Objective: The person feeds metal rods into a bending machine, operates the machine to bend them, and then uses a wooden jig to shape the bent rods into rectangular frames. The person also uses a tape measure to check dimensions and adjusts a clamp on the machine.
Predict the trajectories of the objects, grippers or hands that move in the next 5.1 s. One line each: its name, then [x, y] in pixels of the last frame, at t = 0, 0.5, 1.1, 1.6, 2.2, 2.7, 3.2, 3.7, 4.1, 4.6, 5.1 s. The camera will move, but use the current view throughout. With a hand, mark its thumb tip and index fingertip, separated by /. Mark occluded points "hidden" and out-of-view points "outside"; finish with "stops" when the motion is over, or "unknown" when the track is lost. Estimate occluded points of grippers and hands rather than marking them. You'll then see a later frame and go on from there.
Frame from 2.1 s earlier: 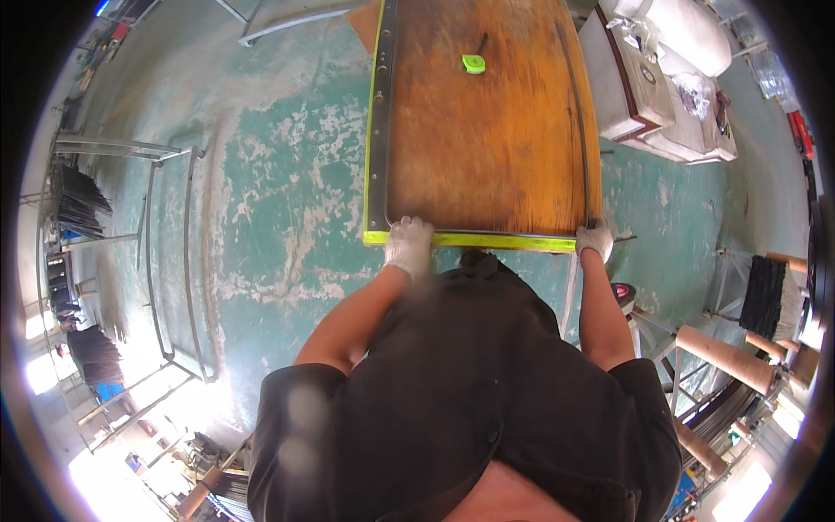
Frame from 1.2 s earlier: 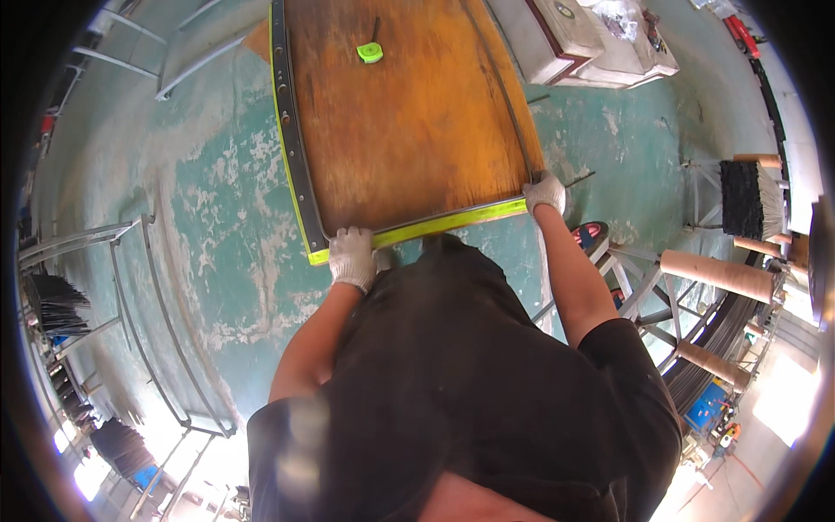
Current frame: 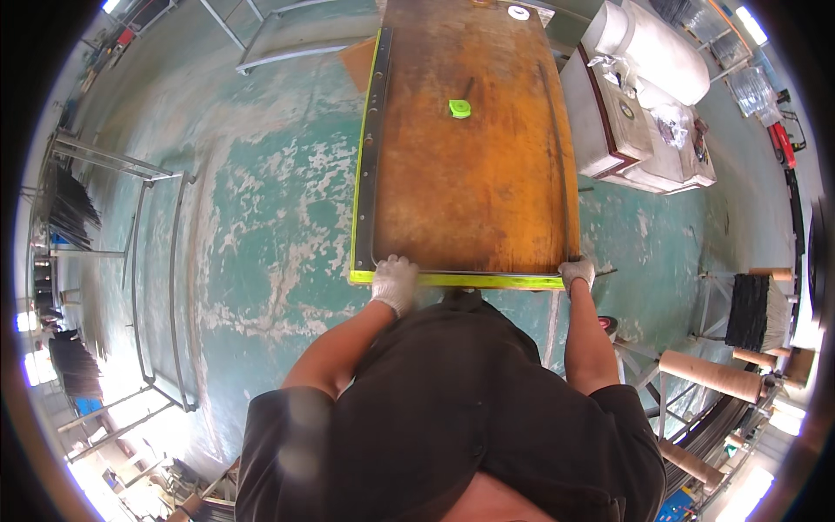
U-shaped bent metal rod: [480, 271] [478, 270] [444, 273] [428, 253] [472, 266] [481, 271] [478, 272] [477, 273] [471, 272] stops
left hand: [412, 282]/[409, 276] [415, 286]/[410, 276] [439, 156]/[472, 160] [344, 167]/[370, 131] [379, 229]/[376, 221] [416, 285]/[413, 276] [413, 287]/[406, 274] [415, 288]/[405, 273] [404, 287]/[403, 276] [410, 284]/[410, 275] [417, 278]/[415, 268]
right hand: [564, 268]/[570, 258] [564, 265]/[570, 258] [504, 255]/[493, 228] [428, 258]/[420, 250] [440, 270]/[433, 262] [561, 247]/[573, 238] [567, 260]/[570, 251] [564, 266]/[571, 261] [562, 267]/[573, 261] [538, 267]/[544, 254] [504, 269]/[508, 259]

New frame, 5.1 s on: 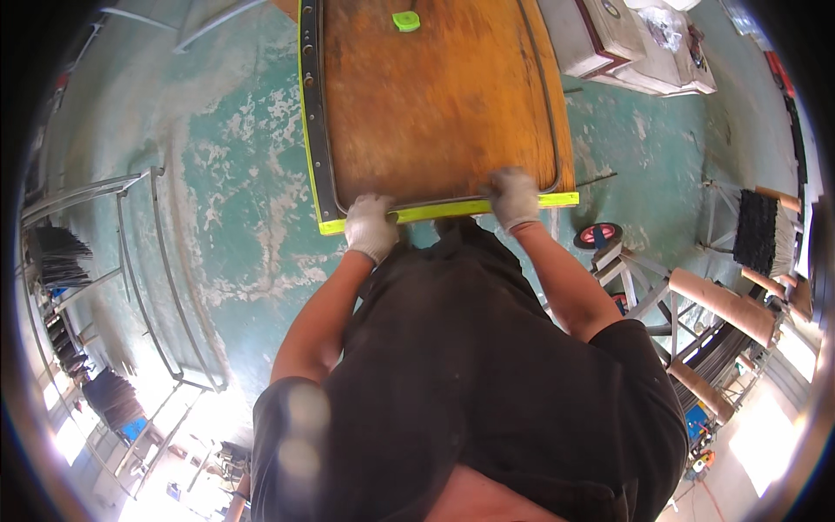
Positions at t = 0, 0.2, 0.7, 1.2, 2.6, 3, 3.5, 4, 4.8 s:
U-shaped bent metal rod: [446, 200] [451, 200] [459, 213] [405, 257] [250, 31] outside outside outside [209, 3]
left hand: [392, 215]/[388, 204] [360, 199]/[354, 189] [344, 186]/[334, 179] [335, 160]/[336, 152] [182, 49]/[185, 48] [202, 3]/[207, 1] outside outside outside
right hand: [488, 189]/[491, 178] [554, 159]/[564, 146] [583, 145]/[586, 143] [581, 329]/[610, 270] outside outside outside outside outside

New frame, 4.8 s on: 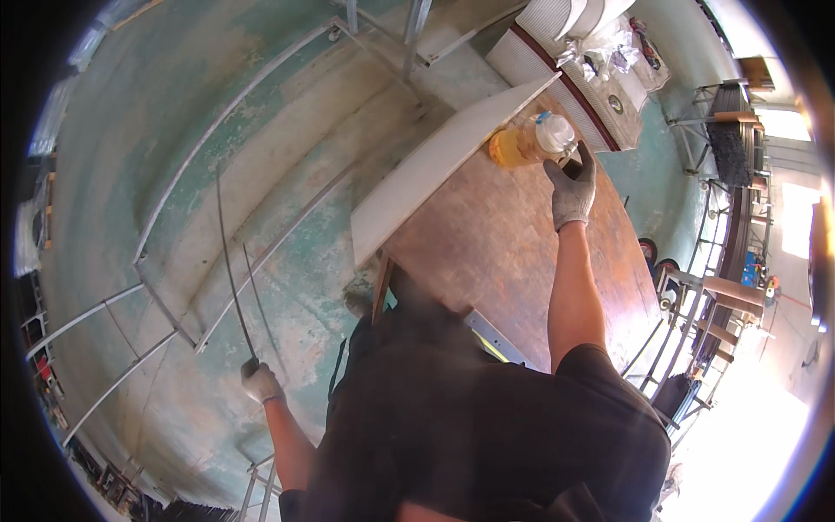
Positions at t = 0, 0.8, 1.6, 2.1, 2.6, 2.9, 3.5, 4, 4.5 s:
U-shaped bent metal rod: [280, 365] [339, 381] [347, 396] [341, 385] [309, 362] [277, 325] [360, 216] [419, 192] [419, 189]
plastic bottle of amber drink: [528, 142] [489, 139] [338, 188] [349, 191] stops
left hand: [262, 365]/[256, 358] [291, 403]/[285, 402] [302, 441]/[301, 438] [302, 432]/[293, 423] [244, 408]/[245, 404] [196, 423]/[189, 401] [258, 274]/[253, 268] [321, 243]/[315, 239] [321, 243]/[314, 238]
right hand: [547, 162]/[572, 147] [515, 100]/[535, 101] [343, 184]/[347, 175] [361, 201]/[367, 196] [346, 232]/[346, 224] [302, 234]/[307, 222] [431, 118]/[428, 109] [483, 107]/[479, 99] [483, 101]/[478, 92]

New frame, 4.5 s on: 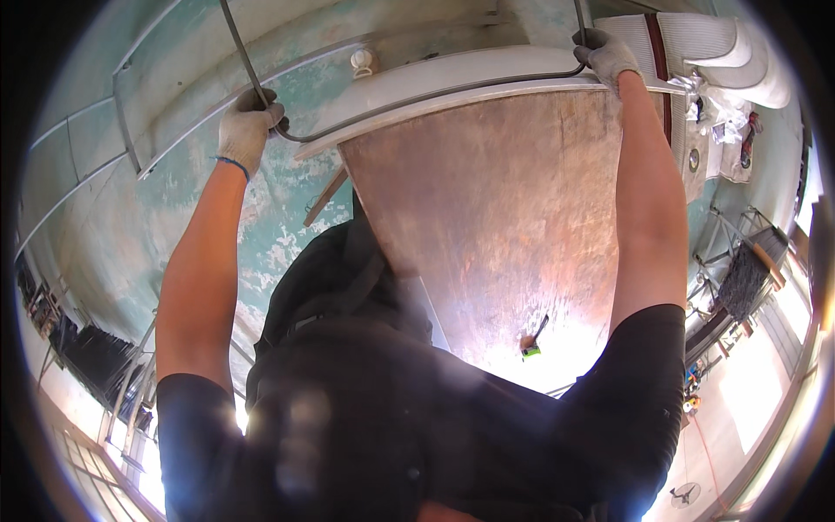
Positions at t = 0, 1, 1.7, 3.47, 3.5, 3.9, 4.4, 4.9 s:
U-shaped bent metal rod: [437, 94] [437, 85] [443, 90] [439, 89] [438, 88] [431, 103] [376, 199] [303, 260]
left hand: [278, 106]/[275, 96] [278, 99]/[275, 91] [282, 103]/[276, 93] [284, 103]/[282, 99] [284, 103]/[283, 99] [268, 117]/[269, 116] [230, 228]/[229, 223] [205, 334]/[210, 330]
right hand: [578, 49]/[578, 38] [581, 47]/[579, 35] [582, 50]/[580, 39] [583, 48]/[582, 36] [583, 48]/[582, 36] [578, 55]/[578, 43] [531, 145]/[536, 127] [391, 141]/[384, 125]

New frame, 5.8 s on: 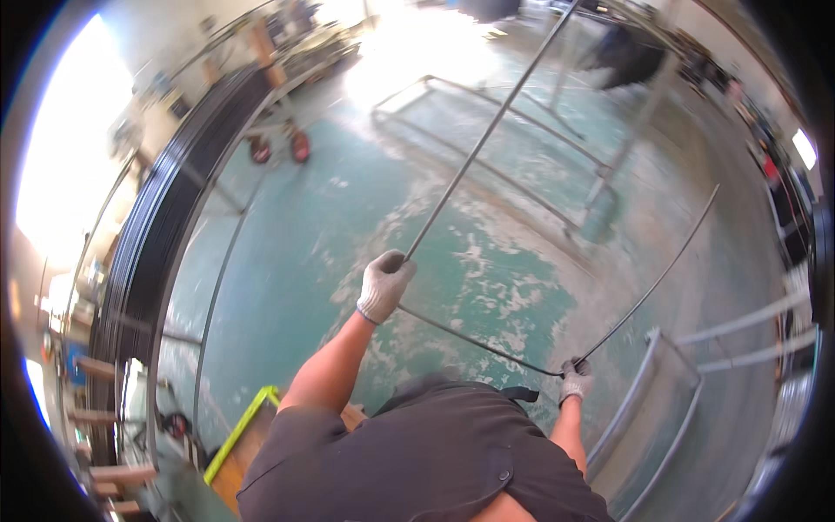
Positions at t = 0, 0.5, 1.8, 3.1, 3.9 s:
U-shaped bent metal rod: [480, 345] [390, 332] [351, 487] hidden hidden
left hand: [412, 263]/[409, 269] [277, 381]/[287, 382] [342, 521]/outside [290, 235]/[291, 239] [316, 84]/[318, 87]
right hand: [567, 363]/[572, 359] [435, 238]/[430, 231] [312, 356]/[306, 353] [339, 134]/[342, 134] [398, 111]/[405, 115]

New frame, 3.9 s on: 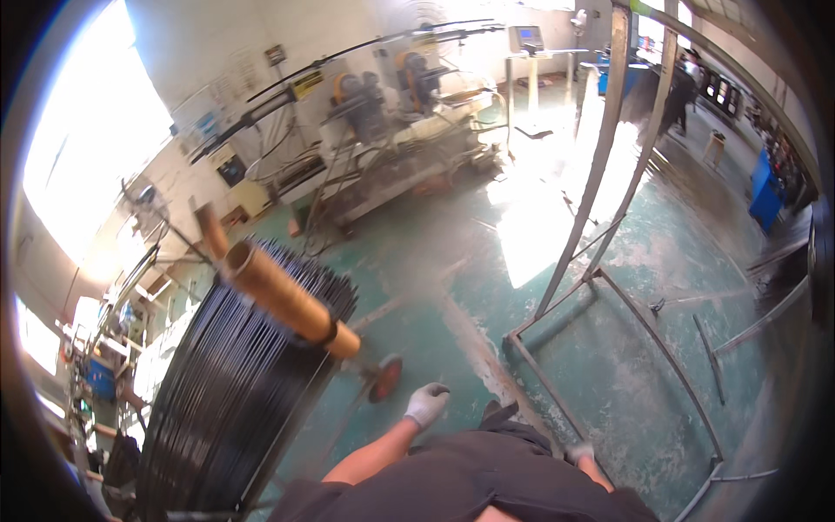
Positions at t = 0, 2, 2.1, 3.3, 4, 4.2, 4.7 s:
left hand: [444, 394]/[445, 390] [413, 94]/[414, 93] [403, 91]/[403, 90] [324, 123]/[323, 121] [259, 199]/[259, 200] [250, 204]/[251, 206] [223, 232]/[224, 233]
right hand: [562, 444]/[569, 443] [532, 237]/[538, 246] [527, 233]/[533, 241] [299, 63]/[298, 61] [304, 64]/[305, 63] [299, 59]/[299, 59] [296, 77]/[299, 75]

